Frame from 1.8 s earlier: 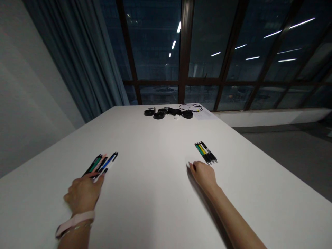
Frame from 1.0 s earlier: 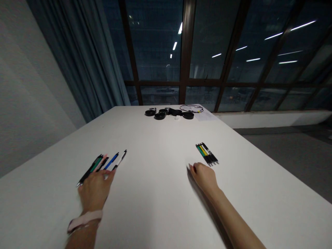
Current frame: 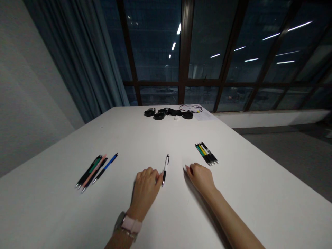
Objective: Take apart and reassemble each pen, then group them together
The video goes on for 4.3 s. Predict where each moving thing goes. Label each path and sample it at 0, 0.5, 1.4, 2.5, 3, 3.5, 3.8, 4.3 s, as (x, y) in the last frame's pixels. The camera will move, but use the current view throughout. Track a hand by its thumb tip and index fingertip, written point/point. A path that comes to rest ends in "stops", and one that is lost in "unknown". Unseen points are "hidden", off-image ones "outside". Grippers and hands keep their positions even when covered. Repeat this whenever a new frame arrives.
white pen with black grip: (165, 170) (165, 170) (157, 166) (153, 167) stops
small silver pen tip: (163, 185) (163, 185) hidden (166, 177) (165, 177) (166, 177) stops
left hand: (162, 174)/(159, 181) (149, 172)/(148, 178) (160, 171)/(162, 175) stops
right hand: (188, 167)/(191, 173) (166, 182)/(171, 184) (168, 174)/(168, 182) (163, 177)/(167, 182) (165, 175)/(165, 168) (162, 177)/(165, 169) (163, 177)/(165, 168) (166, 171)/(163, 170)

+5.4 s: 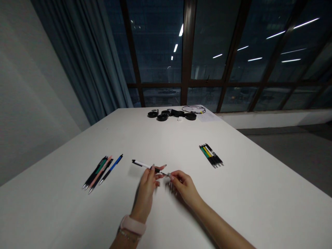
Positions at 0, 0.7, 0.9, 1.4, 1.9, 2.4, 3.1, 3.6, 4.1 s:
white pen with black grip: (146, 166) (146, 166) (147, 165) (129, 167) (156, 167) (166, 172) stops
thin ink refill: (164, 174) (165, 175) (166, 176) (170, 168) (174, 171) (174, 172) (171, 172) stops
left hand: (156, 165)/(158, 168) (154, 166)/(156, 169) (155, 165)/(156, 169) (138, 163)/(139, 165) (161, 172)/(160, 172) (168, 179)/(169, 173) (168, 179)/(171, 175) (158, 173)/(156, 183) (157, 172)/(153, 182)
right hand: (169, 175)/(169, 179) (170, 178)/(169, 180) (171, 178)/(170, 181) (178, 171)/(178, 176) (180, 175)/(181, 179) (176, 178)/(178, 182) (178, 179)/(178, 180) (177, 175)/(179, 174) (176, 176)/(178, 175)

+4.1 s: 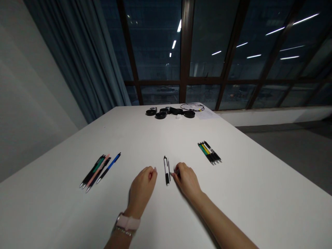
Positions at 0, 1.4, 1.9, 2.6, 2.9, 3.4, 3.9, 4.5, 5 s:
white pen with black grip: (167, 171) (167, 171) (166, 170) (159, 171) (156, 173) (154, 174) (145, 165) (138, 162) (147, 164)
thin ink refill: (170, 170) (170, 170) (170, 170) (169, 169) (169, 167) (167, 168) (164, 169) (159, 172) (165, 173)
left hand: (155, 170)/(151, 180) (157, 171)/(154, 181) (163, 174)/(165, 167) (160, 173)/(161, 173) (158, 174)/(158, 178) (155, 174)/(156, 168) (149, 162)/(151, 162) (143, 161)/(141, 162) (153, 163)/(148, 156)
right hand: (175, 173)/(176, 172) (176, 170)/(177, 171) (180, 166)/(178, 161) (169, 174)/(167, 168) (168, 175)/(165, 166) (170, 175)/(165, 166) (172, 177)/(167, 167) (169, 179)/(162, 175) (171, 177)/(166, 173)

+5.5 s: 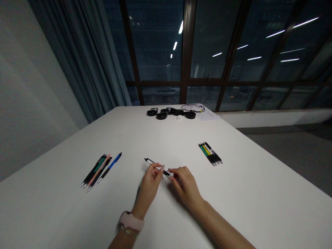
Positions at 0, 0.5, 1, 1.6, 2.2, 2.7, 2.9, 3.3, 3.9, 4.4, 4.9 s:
right hand: (171, 178)/(168, 173) (171, 177)/(168, 173) (171, 177)/(168, 173) (171, 177)/(169, 171) (176, 175)/(172, 166) (182, 168)/(180, 162) (176, 175)/(177, 168) (179, 170)/(176, 169) (175, 168)/(175, 171) (171, 173)/(172, 171) (172, 172)/(172, 170)

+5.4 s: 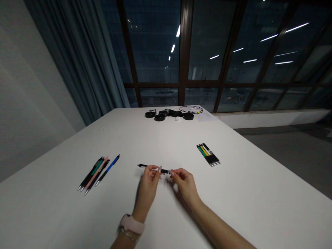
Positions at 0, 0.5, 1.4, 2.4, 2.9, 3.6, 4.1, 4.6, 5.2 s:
left hand: (161, 168)/(157, 169) (162, 169)/(157, 169) (163, 170)/(160, 171) (164, 171)/(160, 171) (163, 171)/(160, 171) (162, 170)/(159, 171) (163, 171)/(159, 171) (164, 171)/(164, 167) (163, 171)/(161, 170)
right hand: (171, 171)/(171, 175) (171, 171)/(171, 176) (173, 170)/(172, 183) (171, 178)/(171, 183) (171, 173)/(172, 184) (170, 178)/(168, 183) (171, 174)/(170, 182) (171, 173)/(171, 183) (171, 178)/(170, 179)

